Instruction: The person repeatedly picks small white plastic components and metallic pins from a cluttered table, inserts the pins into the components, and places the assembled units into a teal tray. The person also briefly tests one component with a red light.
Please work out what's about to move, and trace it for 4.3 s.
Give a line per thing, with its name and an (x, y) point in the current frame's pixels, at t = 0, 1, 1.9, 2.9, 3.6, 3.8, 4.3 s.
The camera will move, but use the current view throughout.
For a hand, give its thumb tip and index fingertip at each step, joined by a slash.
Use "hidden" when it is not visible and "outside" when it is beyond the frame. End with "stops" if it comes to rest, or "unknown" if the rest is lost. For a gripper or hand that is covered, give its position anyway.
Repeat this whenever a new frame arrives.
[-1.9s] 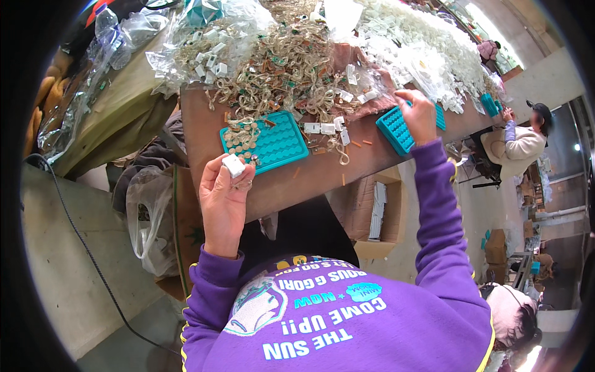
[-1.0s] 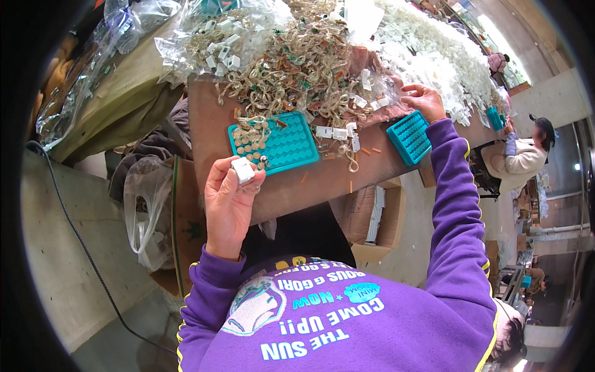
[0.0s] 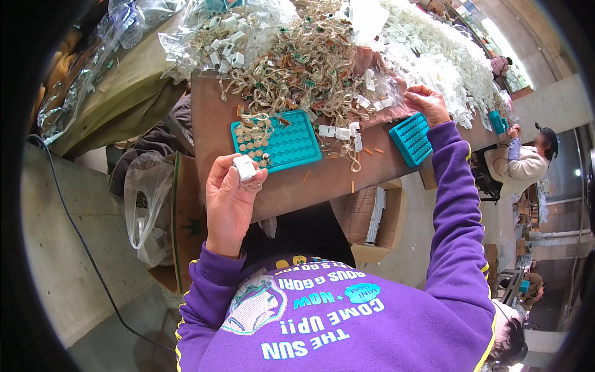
white plastic battery case with LED wire: (244, 168) (247, 167) (258, 170) (248, 166) (256, 165) (256, 165) (261, 164)
left hand: (227, 169)/(237, 157) (229, 168)/(239, 157) (240, 170)/(247, 157) (231, 169)/(241, 153) (239, 167)/(249, 153) (238, 166)/(249, 154) (245, 165)/(254, 149)
right hand: (407, 92)/(407, 88) (406, 86)/(402, 83) (322, 118)/(318, 112) (306, 129)/(304, 124) (300, 124)/(297, 120) (299, 125)/(297, 119) (280, 152)/(273, 150)

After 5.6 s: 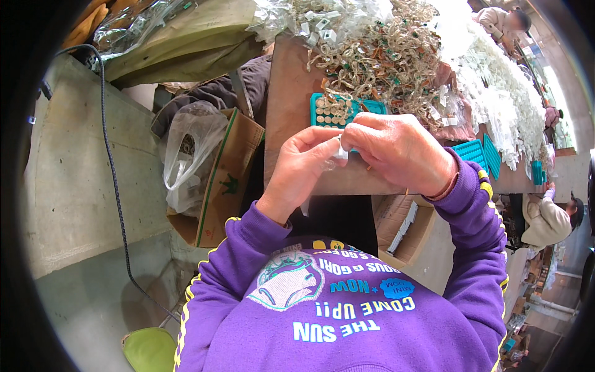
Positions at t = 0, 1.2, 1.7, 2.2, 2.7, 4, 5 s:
white plastic hinged battery case: (434, 113) (434, 113) (434, 113) (434, 113) (434, 113) hidden (318, 151)
left hand: (333, 141)/(342, 133) (326, 136)/(336, 130) (329, 138)/(338, 132) (320, 137)/(331, 130) (353, 53)/(364, 17) (424, 110)/(430, 110) (297, 160)/(297, 156)
right hand: (361, 149)/(352, 145) (357, 140)/(353, 136) (355, 143)/(351, 139) (368, 122)/(367, 119) (370, 120)/(368, 115) (374, 130)/(379, 122) (363, 113)/(369, 106)

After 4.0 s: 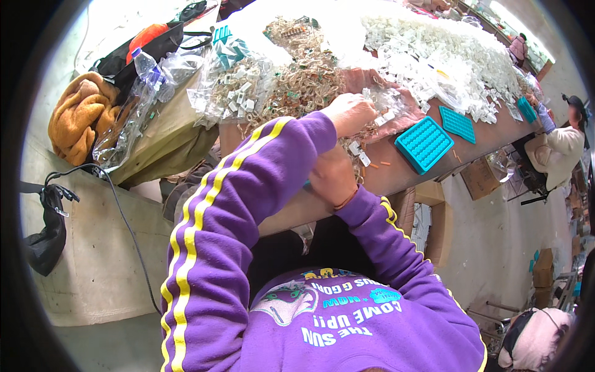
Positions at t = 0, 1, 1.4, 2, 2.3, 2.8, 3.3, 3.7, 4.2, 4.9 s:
white plastic hinged battery case: hidden (262, 200) (238, 191) (255, 168) (256, 164) (282, 166) (315, 154) (300, 161) (293, 171) (270, 170)
coiled LED wire with green circuit board: hidden (299, 149) (313, 149) (294, 148) (290, 146) (305, 141) (333, 125) (343, 147) (337, 181) (312, 193)
left hand: (359, 121)/(365, 118) (257, 211)/(254, 208) (248, 204)/(237, 183) (280, 161)/(280, 157) (284, 157)/(293, 155) (301, 155)/(300, 153) (325, 149)/(326, 147) (291, 151)/(304, 137) (291, 177)/(288, 163) (293, 184)/(283, 177)
right hand: (304, 164)/(304, 157) (298, 153)/(300, 145) (304, 149)/(309, 144) (299, 149)/(296, 140) (297, 142)/(290, 136) (303, 153)/(304, 137) (343, 143)/(336, 128) (349, 144)/(342, 133) (328, 165)/(319, 160) (299, 178)/(298, 176)

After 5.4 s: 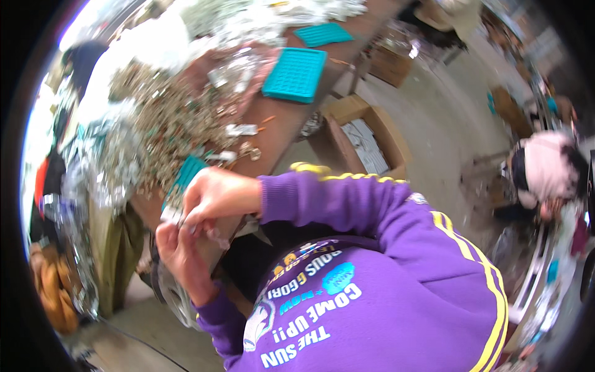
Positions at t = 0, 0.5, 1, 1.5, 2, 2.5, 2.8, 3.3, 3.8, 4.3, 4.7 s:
white plastic hinged battery case: (171, 216) (142, 214) (167, 206) (174, 208) (176, 215) (167, 226) (169, 225) (168, 227) (168, 225) stops
coiled LED wire with green circuit board: (212, 234) (179, 245) (209, 221) (213, 213) (204, 233) (199, 245) stops
left hand: (183, 226)/(176, 227) (150, 226)/(143, 223) (176, 211)/(169, 216) (182, 211)/(177, 215) (171, 225)/(175, 219) (167, 236)/(167, 229) (169, 237)/(170, 227) (168, 239)/(169, 229) (168, 238)/(170, 228) (168, 235)/(172, 225) (170, 233)/(172, 226)
right hand: (190, 225)/(193, 225) (165, 225)/(172, 222) (193, 212)/(189, 209) (194, 205)/(195, 203) (197, 218)/(196, 215) (183, 181)/(179, 179) (188, 177)/(182, 175) (193, 187)/(182, 189) (156, 157)/(148, 154) (182, 187)/(178, 187) (177, 200)/(170, 199)

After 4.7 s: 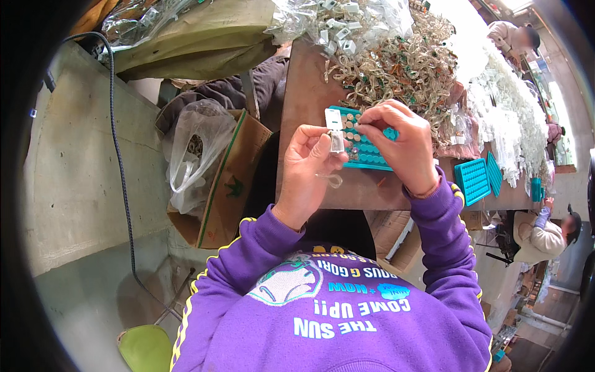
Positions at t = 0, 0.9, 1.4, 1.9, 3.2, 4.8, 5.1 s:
white plastic hinged battery case: (335, 130) (343, 137) (339, 134) (339, 134) (365, 160) (350, 159) (334, 149)
coiled LED wire with green circuit board: (331, 179) (335, 185) (334, 181) (332, 181) (347, 210) (345, 182) (328, 174)
left hand: (322, 136)/(326, 132) (332, 139)/(336, 137) (327, 136)/(329, 133) (327, 138)/(330, 134) (348, 161)/(356, 153) (336, 159)/(345, 148) (320, 150)/(327, 137)
right hand: (363, 131)/(364, 123) (354, 144)/(352, 130) (374, 138)/(372, 122) (368, 125)/(370, 120) (367, 154)/(367, 142) (401, 179)/(410, 162) (468, 148)/(470, 146)

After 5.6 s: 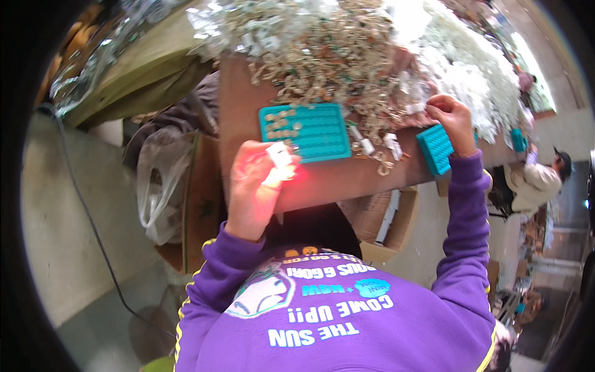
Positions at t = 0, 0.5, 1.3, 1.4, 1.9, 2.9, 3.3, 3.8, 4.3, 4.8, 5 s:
white plastic hinged battery case: (279, 155) (289, 157) (292, 157) (292, 158) (293, 163) hidden hidden hidden hidden hidden hidden
coiled LED wire with green circuit board: hidden hidden hidden hidden hidden hidden (290, 60) (336, 96) (345, 104) (338, 110) (344, 111)
left hand: (264, 160)/(269, 147) (271, 155)/(282, 142) (278, 154)/(288, 144) (278, 153)/(288, 144) (280, 157)/(291, 149) (287, 60)/(292, 45) (287, 59)/(289, 53) (316, 93)/(311, 86) (312, 114)/(307, 97) (332, 130)/(320, 95) (341, 121)/(331, 96)
right hand: (427, 107)/(425, 104) (306, 147)/(294, 138) (309, 157)/(310, 147) (309, 155)/(311, 148) (305, 158)/(306, 155) (357, 166)/(360, 161) (362, 164)/(361, 159) (364, 135)/(366, 111) (372, 108)/(368, 100) (365, 115)/(362, 109) (358, 125)/(358, 117)

